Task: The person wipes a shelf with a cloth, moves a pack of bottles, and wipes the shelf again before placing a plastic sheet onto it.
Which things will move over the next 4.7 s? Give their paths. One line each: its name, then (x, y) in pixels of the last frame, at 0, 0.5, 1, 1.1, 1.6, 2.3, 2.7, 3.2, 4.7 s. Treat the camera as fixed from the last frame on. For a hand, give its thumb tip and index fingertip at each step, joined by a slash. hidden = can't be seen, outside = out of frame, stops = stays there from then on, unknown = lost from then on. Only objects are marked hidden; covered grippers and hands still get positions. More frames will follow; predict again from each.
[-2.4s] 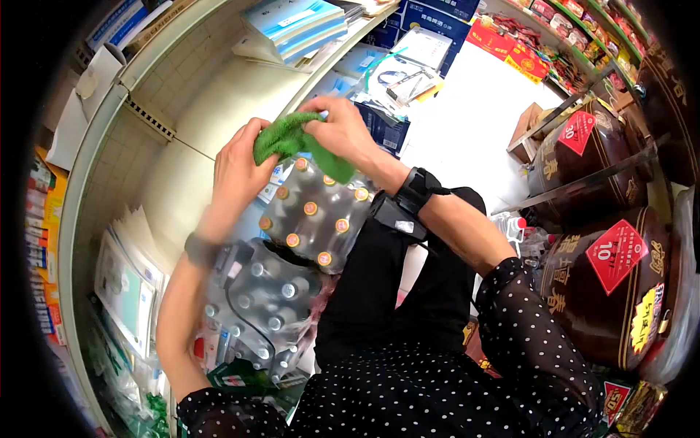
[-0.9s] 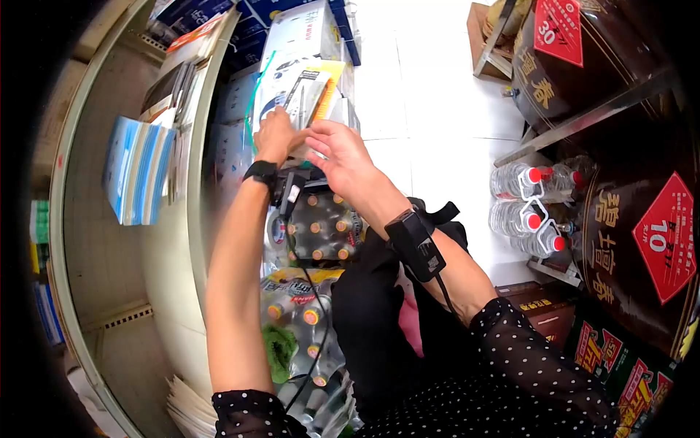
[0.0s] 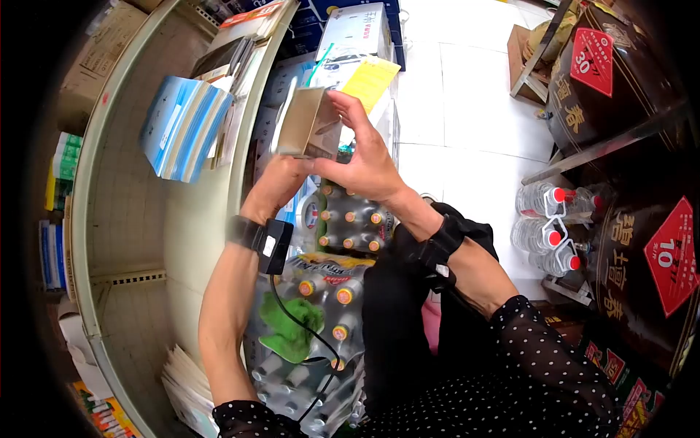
black and white pen box: (307, 124) (400, 111) (393, 106) (384, 105) (385, 116) (393, 118) (378, 134) (340, 111) (342, 98)
yellow and orange card package: (364, 90) (359, 98) (315, 102) (319, 67) (358, 101) (382, 97) (364, 114) (335, 93) (353, 65)
clear plastic pouch with green zip: (328, 77) (328, 77) (328, 77) (328, 77) (328, 77) (322, 100) (269, 126) (178, 223) (240, 337)
left hand: (322, 166)/(324, 123) (351, 129)/(327, 105) (307, 113)/(300, 103) (302, 114)/(295, 100) (307, 97)/(327, 98) (288, 114)/(278, 113) (193, 131)/(185, 113) (125, 250)/(114, 226) (173, 372)/(183, 360)
right hand: (308, 161)/(333, 90) (406, 86)/(397, 96) (395, 87)/(386, 89) (388, 87)/(378, 88) (394, 92)/(382, 90) (408, 91)/(401, 90) (383, 113)/(378, 107) (342, 93)/(350, 86) (243, 339)/(248, 328)

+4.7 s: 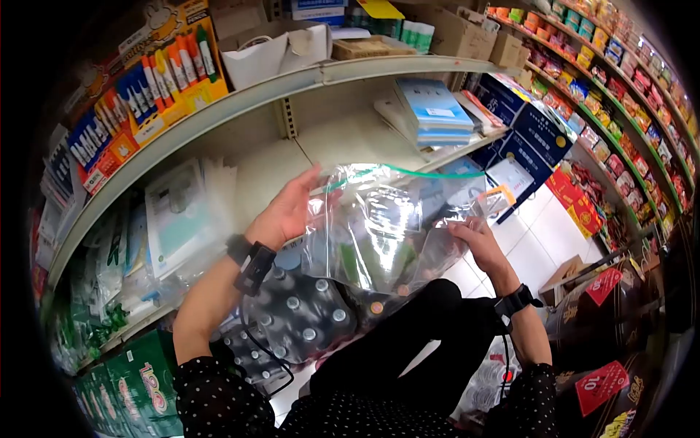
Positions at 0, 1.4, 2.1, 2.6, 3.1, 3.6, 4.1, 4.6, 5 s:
clear plastic pouch with green zip: (388, 224) (333, 178) (335, 157) (343, 152) (347, 151) (343, 160) stops
left hand: (318, 172)/(332, 181) (273, 149)/(280, 143) (347, 186)/(334, 163) (363, 180)/(346, 158) (359, 179)/(346, 158) (333, 174)/(319, 154) (296, 153)/(294, 151) (298, 146)/(297, 148) (292, 153)/(290, 148)
right hand: (451, 223)/(440, 225) (408, 170)/(412, 177) (383, 159)/(383, 153) (395, 156)/(396, 153) (367, 175)/(374, 162) stops

